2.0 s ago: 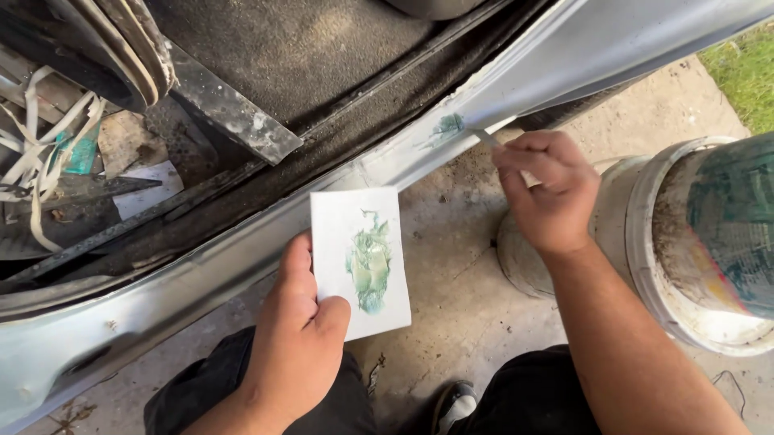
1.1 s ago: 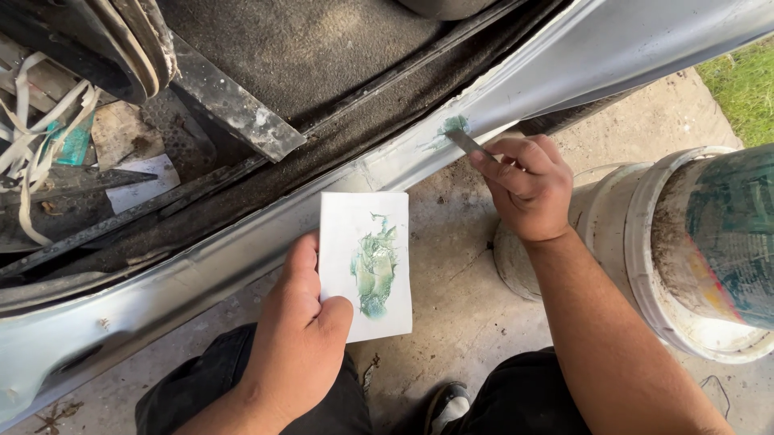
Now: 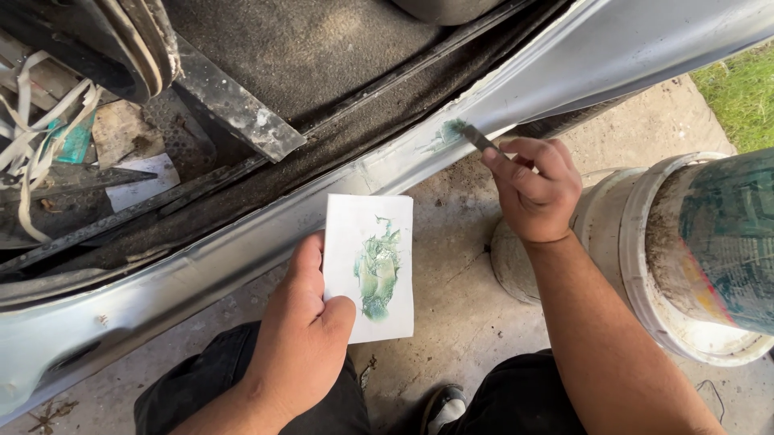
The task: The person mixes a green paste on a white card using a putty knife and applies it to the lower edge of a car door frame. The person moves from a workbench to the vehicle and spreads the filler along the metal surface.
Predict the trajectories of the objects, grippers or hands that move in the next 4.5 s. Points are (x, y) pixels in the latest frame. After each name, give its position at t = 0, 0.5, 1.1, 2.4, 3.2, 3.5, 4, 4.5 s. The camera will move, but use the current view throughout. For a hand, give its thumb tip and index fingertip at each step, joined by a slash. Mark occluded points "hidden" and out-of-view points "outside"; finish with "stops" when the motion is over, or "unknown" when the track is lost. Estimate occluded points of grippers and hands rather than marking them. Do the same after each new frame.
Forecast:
narrow metal putty knife: (480, 141) (472, 151) (474, 148) (476, 143) (476, 139) (470, 141) (477, 130) (494, 122)
right hand: (486, 152)/(486, 158) (481, 165)/(482, 169) (482, 158)/(483, 163) (487, 149)/(492, 139) (488, 143)/(492, 129) (486, 140)/(489, 128) (487, 133)/(490, 120) (503, 124)/(506, 114)

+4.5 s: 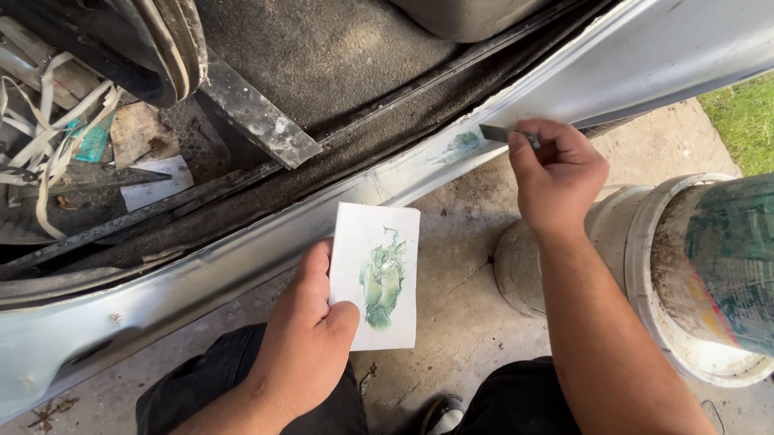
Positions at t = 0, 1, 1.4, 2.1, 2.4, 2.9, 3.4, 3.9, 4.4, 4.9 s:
white card with green paste: (375, 277) (377, 278) (375, 278) (365, 248) (363, 246) (335, 236) (339, 244) (341, 236) (337, 233) (328, 235)
narrow metal putty knife: (503, 135) (486, 149) (450, 167) (396, 245) (396, 251) (473, 178) (474, 153) (392, 263) (379, 291) (483, 148)
left hand: (335, 315)/(353, 254) (337, 316)/(354, 251) (334, 316)/(352, 251) (332, 301)/(342, 234) (331, 299)/(336, 230) (313, 294)/(311, 221) (313, 299)/(315, 227) (315, 294)/(314, 223) (316, 293)/(309, 223) (305, 294)/(296, 220)
right hand: (511, 138)/(515, 128) (484, 168)/(481, 171) (450, 179)/(448, 185) (423, 275)/(432, 271) (416, 280)/(423, 278) (491, 201)/(498, 200) (469, 171)/(465, 181) (426, 284)/(433, 281) (416, 307)/(416, 307) (490, 168)/(492, 175)

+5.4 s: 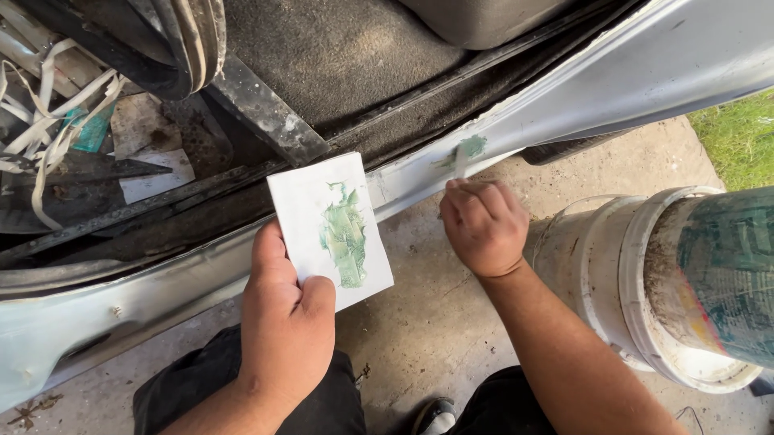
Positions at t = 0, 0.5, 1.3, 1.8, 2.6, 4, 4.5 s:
narrow metal putty knife: (461, 164) (464, 165) (471, 169) (501, 153) (502, 143) (457, 165) (461, 164)
right hand: (458, 180)/(455, 185) (458, 178)/(459, 189) (494, 175)/(496, 179) (524, 159)/(531, 153) (525, 146)/(528, 141) (461, 174)/(457, 178) (458, 173)/(459, 180)

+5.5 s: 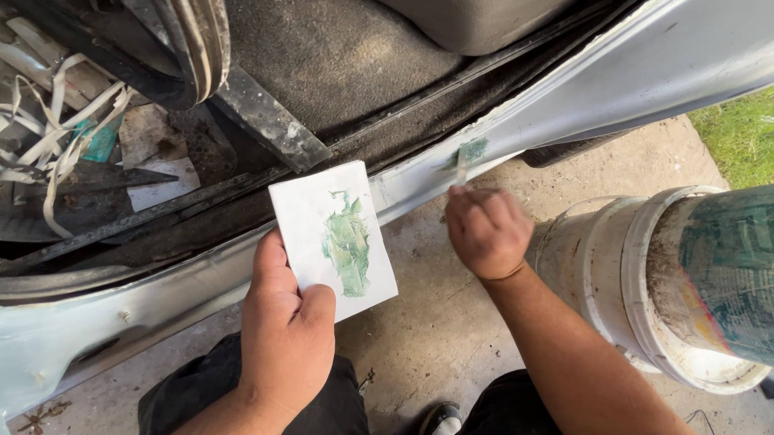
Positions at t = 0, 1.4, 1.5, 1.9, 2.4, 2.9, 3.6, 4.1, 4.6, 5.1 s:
narrow metal putty knife: (461, 172) (451, 182) (449, 185) (454, 185) (442, 194) (483, 164) (503, 149) (481, 161) (507, 156) (483, 158)
right hand: (456, 186)/(457, 196) (445, 195)/(449, 208) (449, 196)/(451, 213) (450, 201)/(451, 217) (441, 205)/(443, 221) (507, 170)/(517, 166) (525, 154)/(535, 153) (509, 159)/(518, 156) (532, 160)/(540, 158) (512, 158)/(521, 156)

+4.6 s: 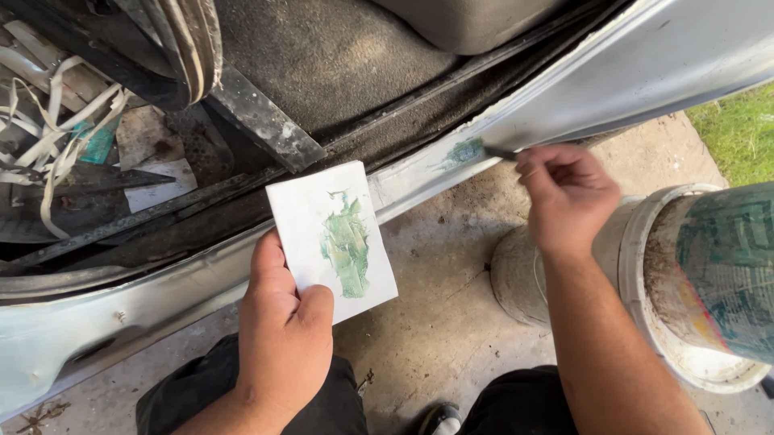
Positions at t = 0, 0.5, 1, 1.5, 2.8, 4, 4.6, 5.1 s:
narrow metal putty knife: (503, 153) (479, 155) (487, 161) (489, 155) (490, 151) (492, 151) (486, 165) (497, 151)
right hand: (528, 158)/(536, 155) (507, 155)/(516, 154) (502, 177)/(501, 184) (508, 175)/(510, 175) (512, 168)/(509, 167) (513, 169)/(510, 169) (512, 165)/(520, 160) (517, 157)/(527, 154)

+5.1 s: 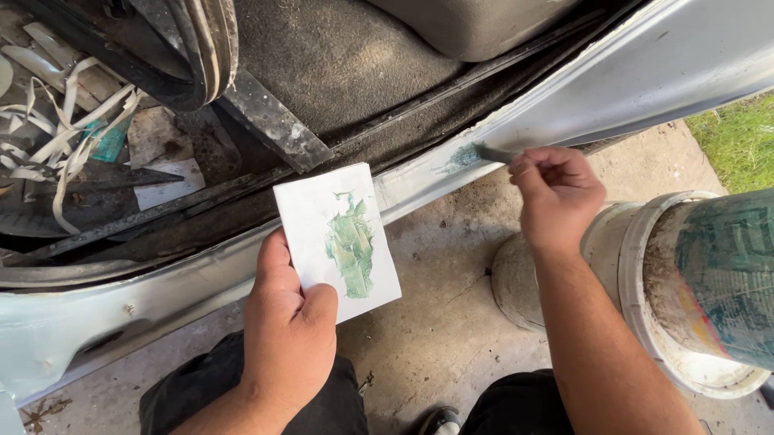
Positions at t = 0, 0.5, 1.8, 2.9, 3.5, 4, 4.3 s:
narrow metal putty knife: (498, 156) (506, 158) (466, 168) (503, 155) (483, 165) (486, 164) (487, 170)
right hand: (518, 162)/(528, 159) (525, 167)/(526, 173) (461, 181)/(461, 193) (522, 165)/(530, 163) (512, 172)/(520, 168) stops

